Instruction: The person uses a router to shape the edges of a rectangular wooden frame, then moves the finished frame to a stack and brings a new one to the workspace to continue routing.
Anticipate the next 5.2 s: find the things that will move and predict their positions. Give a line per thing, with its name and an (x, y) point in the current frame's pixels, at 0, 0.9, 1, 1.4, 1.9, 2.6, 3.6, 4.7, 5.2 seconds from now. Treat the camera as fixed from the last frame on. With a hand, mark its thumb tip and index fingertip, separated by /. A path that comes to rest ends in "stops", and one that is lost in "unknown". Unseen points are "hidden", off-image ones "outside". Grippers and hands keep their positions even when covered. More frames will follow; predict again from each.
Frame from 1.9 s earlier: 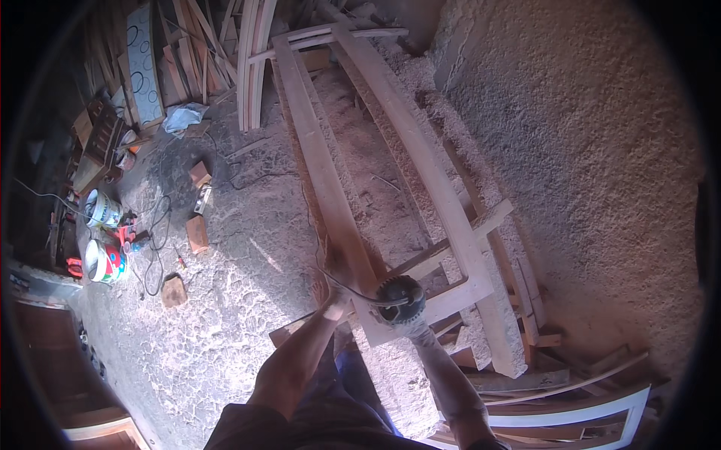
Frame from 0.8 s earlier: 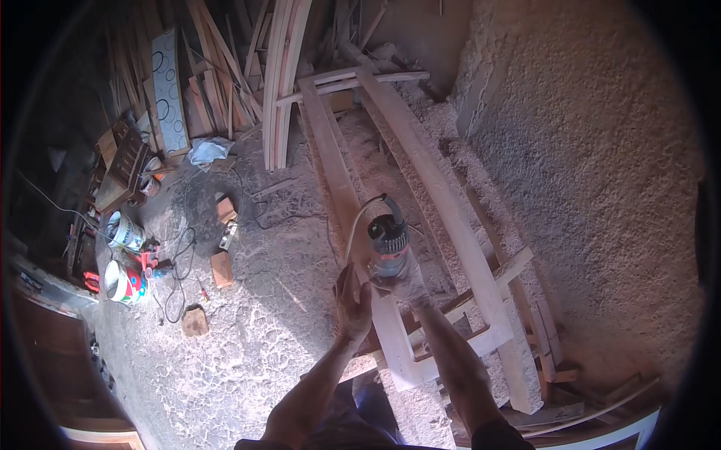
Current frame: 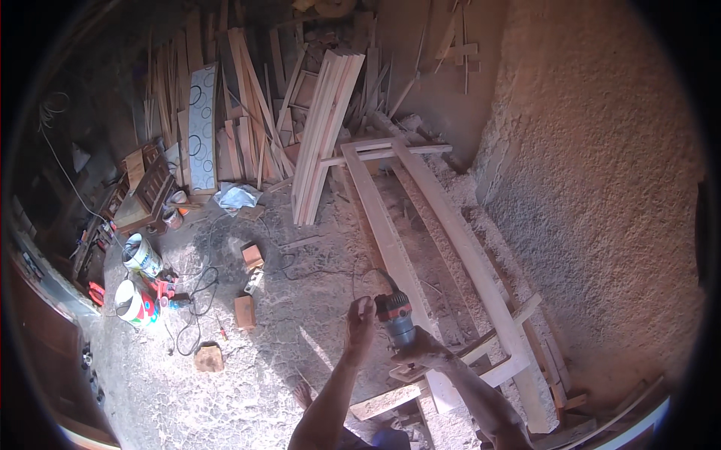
handheld electric router: (398, 322) (281, 317) (271, 322) (253, 340) (242, 354) (242, 344) stops
rectangular wooden frame: (428, 259) (428, 259) (428, 259) (428, 259) (428, 259) (428, 259) (432, 251) (412, 215) (371, 163)
left hand: (372, 304)/(367, 298) (230, 421)/(236, 427) (237, 421)/(242, 426) (241, 412)/(233, 410) (221, 410)/(218, 409) (236, 401)/(232, 399) (337, 266)/(339, 272) (345, 253)/(366, 258) (316, 206)/(334, 206)
right hand: (394, 358)/(397, 339) (283, 329)/(283, 334) (274, 335)/(274, 340) (258, 352)/(260, 354) (249, 361)/(251, 362) (251, 372)/(266, 370) (475, 405)/(489, 412) (525, 421)/(524, 426) (530, 222)/(551, 214)

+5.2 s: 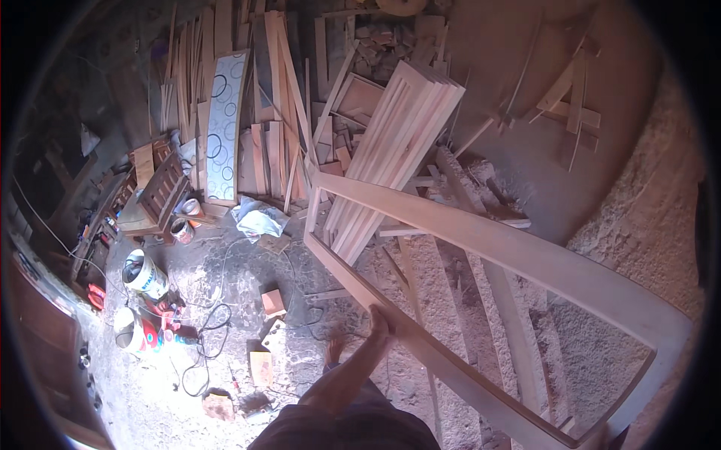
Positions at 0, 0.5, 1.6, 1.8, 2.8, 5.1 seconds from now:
rectangular wooden frame: (462, 287) (428, 223) (368, 141) (372, 135) hidden hidden
left hand: (367, 305)/(389, 304) (347, 255)/(366, 258) (372, 175)/(360, 156) (374, 159)/(364, 144) (395, 329)/(394, 324) unknown
right hand: (605, 435)/(622, 417) (476, 185)/(490, 167) (381, 78)/(385, 76) (387, 75)/(394, 68) (315, 415)/(315, 418) outside

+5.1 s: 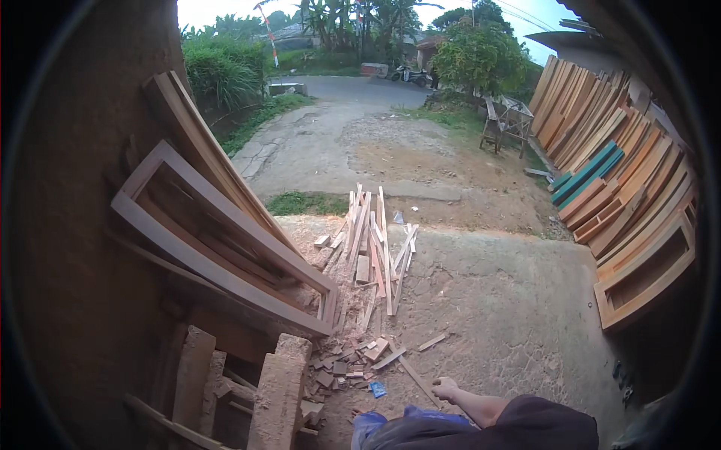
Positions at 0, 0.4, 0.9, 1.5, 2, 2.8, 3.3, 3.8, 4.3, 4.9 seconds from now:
pale rectangular wooden frame: (231, 247) (231, 247) (231, 247) (192, 224) (192, 225) (229, 245) (245, 259) (211, 251) (239, 289) outside
right hand: (431, 393)/(431, 386) (388, 379)/(390, 370) (272, 309)/(274, 297) (159, 252)/(169, 230) (170, 258)/(166, 230) (234, 277)/(229, 235) (287, 222)/(307, 183) (273, 213)/(288, 165) (194, 267)/(156, 216) (231, 253)/(242, 249)

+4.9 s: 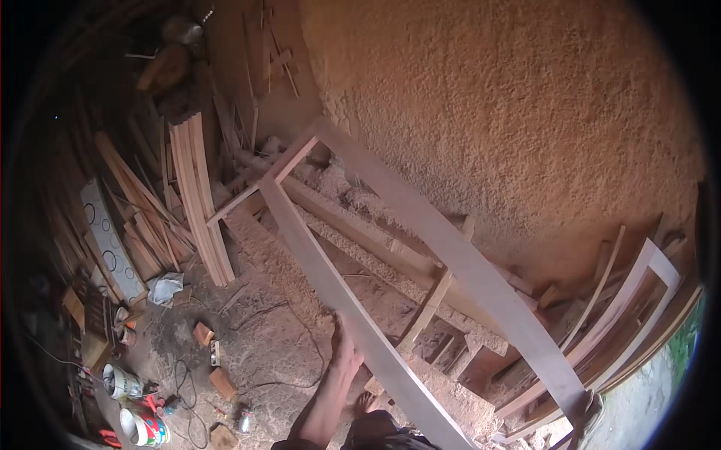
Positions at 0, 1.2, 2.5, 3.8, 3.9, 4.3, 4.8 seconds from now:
pale rectangular wooden frame: (411, 287) (357, 276) (352, 284) (358, 289) (356, 286) (373, 290) (354, 285)
left hand: (335, 313)/(350, 311) (308, 285)/(318, 288) (367, 381)/(349, 366) (452, 335)/(431, 311) (451, 334)/(427, 309) (450, 332)/(432, 311) (444, 333)/(425, 332)
right hand: (592, 393)/(590, 400) (454, 285)/(466, 286) (442, 359)/(465, 354) (471, 441)/(484, 438) (473, 441)/(485, 438) (505, 435)/(511, 433) (610, 305)/(629, 309)

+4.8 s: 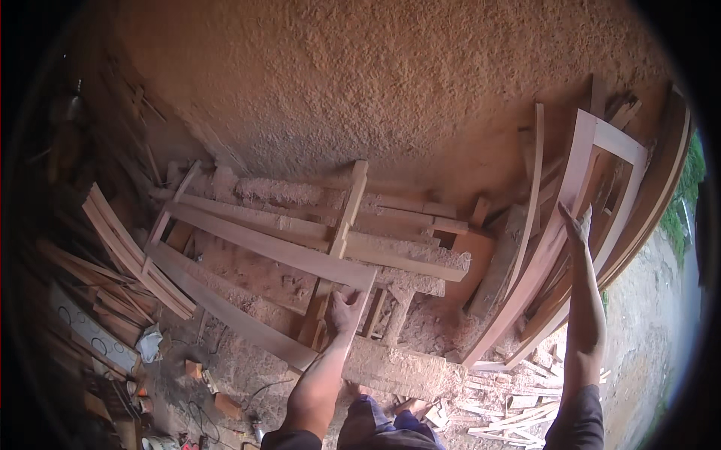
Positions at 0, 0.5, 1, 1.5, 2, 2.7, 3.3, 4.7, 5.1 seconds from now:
pale rectangular wooden frame: (254, 281) (257, 278) (187, 282) stops
rectangular wooden frame with reddish rail: (575, 247) (597, 255) (614, 332) (579, 384) (559, 406) (415, 446) (209, 306) (196, 249) (200, 263)
left hand: (364, 294)/(344, 299) (359, 293)/(339, 295) (497, 373)/(504, 352) (480, 400)/(483, 387) (478, 402)/(476, 384) (314, 362)/(333, 345) (209, 334)/(227, 328) (213, 286)/(214, 288) (239, 346)/(231, 344)
right hand: (560, 205)/(589, 202) (560, 239)/(582, 231) (533, 376)/(571, 345) (575, 385)/(605, 387) (580, 387)/(685, 336) (468, 416)/(499, 392) (383, 358)/(396, 315) (253, 335)/(247, 292) (268, 318)/(255, 288)

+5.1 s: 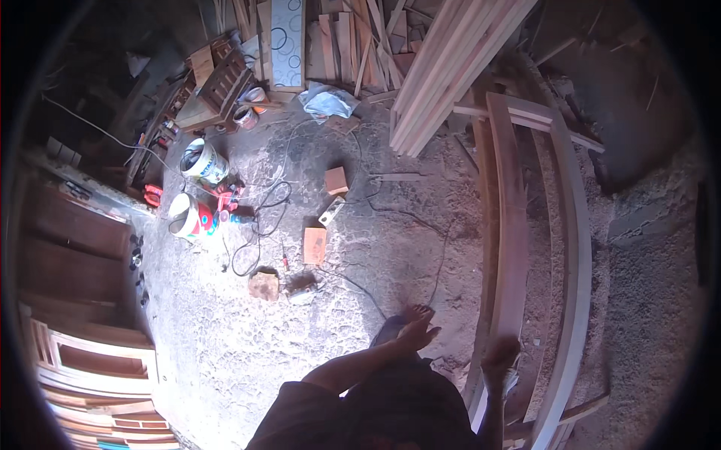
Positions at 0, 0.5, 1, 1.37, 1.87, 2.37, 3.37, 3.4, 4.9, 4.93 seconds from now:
handheld electric router: (302, 295) (302, 295) (302, 295) (302, 295) (319, 307) (302, 290) (233, 213) (235, 214) (248, 218) (247, 217)
rough brown wood slab: (264, 286) (264, 286) (264, 286) (264, 286) (273, 292) (259, 283) (197, 224) (195, 223) (217, 262) (215, 265)
left hand: (439, 326)/(433, 306) (376, 345)/(372, 341) (287, 338)/(288, 337) (255, 311)/(257, 315) (277, 279)/(278, 292) (255, 291)/(258, 288) (204, 235)/(210, 218) (202, 231)/(211, 215) (219, 260)/(218, 250) (222, 262)/(223, 254)
right hand: (485, 362)/(516, 340) (501, 354)/(538, 335) (347, 343)/(357, 333) (296, 317)/(301, 321) (308, 307)/(315, 303) (297, 300)/(301, 298) (199, 227)/(213, 209) (198, 226)/(213, 208) (232, 247)/(250, 225) (233, 247)/(250, 227)

